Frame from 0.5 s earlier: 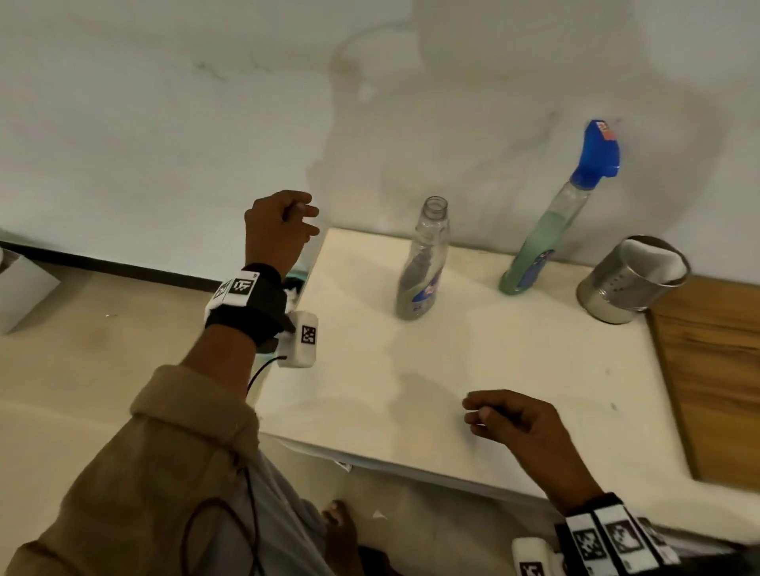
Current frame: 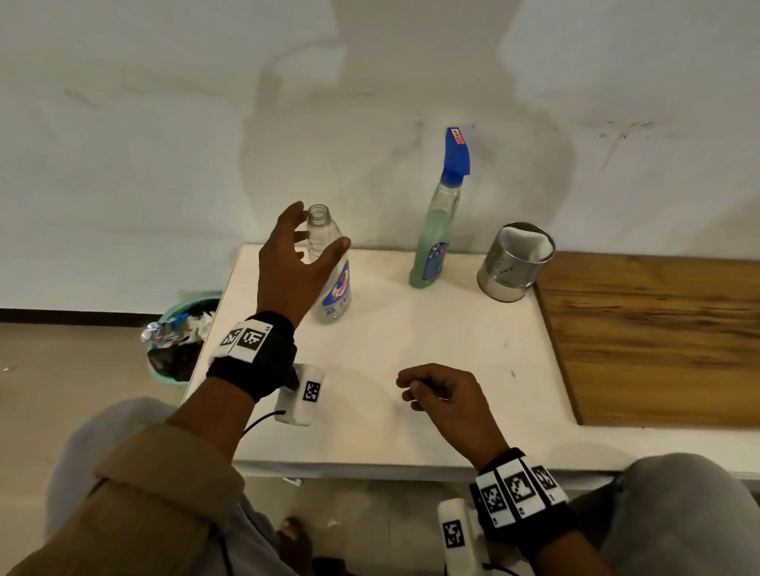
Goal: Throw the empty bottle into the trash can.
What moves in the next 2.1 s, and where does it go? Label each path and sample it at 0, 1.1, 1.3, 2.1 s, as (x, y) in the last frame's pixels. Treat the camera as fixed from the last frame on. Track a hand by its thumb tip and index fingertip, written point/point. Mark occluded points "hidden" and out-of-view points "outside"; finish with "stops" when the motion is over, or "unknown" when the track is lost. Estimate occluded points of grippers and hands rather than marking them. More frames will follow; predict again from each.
empty clear plastic bottle: (329, 265) (299, 233) (223, 217) (191, 330)
left hand: (343, 240)/(306, 206) (283, 220)/(255, 185) (205, 201)/(169, 170) (161, 358)/(145, 376)
right hand: (419, 383)/(402, 379) (409, 390)/(393, 386) (410, 395)/(394, 391) (402, 406)/(385, 404)

